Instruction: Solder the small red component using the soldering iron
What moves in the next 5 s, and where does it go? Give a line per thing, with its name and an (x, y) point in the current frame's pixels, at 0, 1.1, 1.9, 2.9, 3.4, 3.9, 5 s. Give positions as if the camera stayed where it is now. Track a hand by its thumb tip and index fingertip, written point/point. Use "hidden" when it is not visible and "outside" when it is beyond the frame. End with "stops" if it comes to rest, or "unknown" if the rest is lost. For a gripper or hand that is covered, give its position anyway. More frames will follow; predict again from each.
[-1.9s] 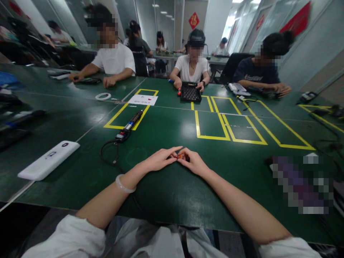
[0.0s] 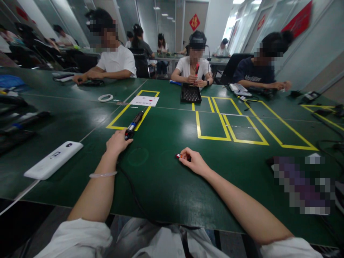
black and blue corded soldering iron: (134, 125) (183, 144) (182, 144) (149, 127) (130, 123) stops
left hand: (133, 139)/(128, 131) (174, 160)/(179, 146) (179, 160)/(180, 147) (147, 139)/(143, 131) (129, 134)/(122, 129) (136, 129)/(135, 129) (179, 159)/(181, 153)

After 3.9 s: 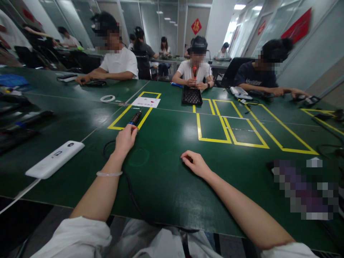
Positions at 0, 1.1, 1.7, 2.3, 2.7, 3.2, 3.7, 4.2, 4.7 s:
black and blue corded soldering iron: (133, 123) (133, 123) (133, 123) (133, 123) (132, 124) (131, 126) (148, 129) (179, 143) (184, 145)
left hand: (138, 130)/(137, 130) (180, 160)/(182, 155) (180, 159)/(181, 156) (178, 153)/(179, 152) (134, 135)/(127, 126) (131, 139)/(127, 130) (149, 142)/(145, 132) (175, 158)/(177, 146) (176, 161)/(181, 149)

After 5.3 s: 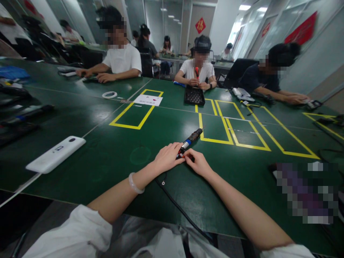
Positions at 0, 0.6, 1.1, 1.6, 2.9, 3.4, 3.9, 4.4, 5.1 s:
black and blue corded soldering iron: (188, 143) (175, 136) (140, 123) (137, 122) (137, 123) stops
left hand: (184, 159)/(184, 145) (170, 149)/(171, 136) (138, 134)/(134, 125) (135, 132)/(130, 132) (182, 159)/(184, 156) (183, 159)/(183, 157) (182, 158)/(183, 155) (160, 138)/(159, 131) (140, 137)/(135, 129)

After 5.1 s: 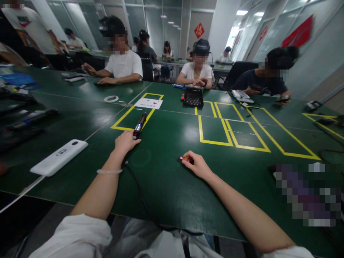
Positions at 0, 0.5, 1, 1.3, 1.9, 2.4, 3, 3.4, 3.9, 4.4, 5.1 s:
black and blue corded soldering iron: (140, 126) (164, 134) (186, 145) (188, 146) (188, 146) (178, 140) (136, 125) stops
small red component: (181, 158) (180, 158) (182, 158) (182, 159) (181, 159) hidden hidden hidden (162, 143) (181, 162) (182, 158)
left hand: (141, 140)/(135, 132) (161, 148)/(160, 137) (178, 162)/(180, 148) (178, 163)/(182, 150) (183, 162)/(185, 148) (171, 153)/(173, 140) (134, 137)/(129, 129) (133, 136)/(128, 134) (164, 143)/(165, 142) (181, 162)/(187, 151) (183, 161)/(184, 158)

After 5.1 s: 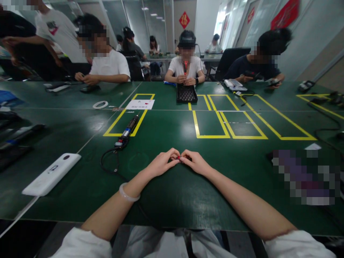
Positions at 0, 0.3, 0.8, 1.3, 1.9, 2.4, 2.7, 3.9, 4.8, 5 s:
black and blue corded soldering iron: (128, 130) (128, 130) (128, 130) (128, 131) (162, 136) (183, 146) (184, 145) (127, 131) (123, 133) (123, 133)
small red component: (179, 158) (178, 157) (179, 158) (178, 158) (178, 157) (179, 159) (178, 159) hidden (165, 145) (181, 158)
left hand: (179, 161)/(181, 158) (179, 159)/(180, 157) (158, 143)/(157, 138) (129, 144)/(123, 136) (162, 152)/(158, 141) (177, 163)/(179, 149) (178, 163)/(179, 149) (127, 142)/(121, 137) (165, 147)/(168, 144) (180, 158)/(184, 145)

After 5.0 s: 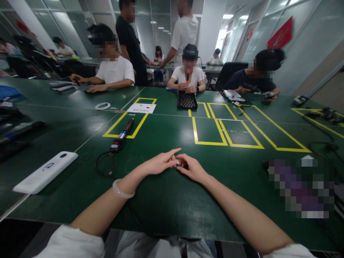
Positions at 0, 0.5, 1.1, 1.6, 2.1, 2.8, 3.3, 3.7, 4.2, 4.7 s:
black and blue corded soldering iron: (124, 134) (124, 134) (124, 134) (124, 134) (125, 133) (161, 140) (183, 150) (182, 149) (184, 148) (157, 139)
left hand: (177, 162)/(183, 150) (178, 165)/(181, 150) (178, 163)/(178, 161) (145, 141)/(141, 133) (127, 147)/(120, 139) (158, 155)/(157, 144) (174, 167)/(178, 152) (175, 167)/(178, 152) (180, 162)/(179, 150) (152, 152)/(150, 140)

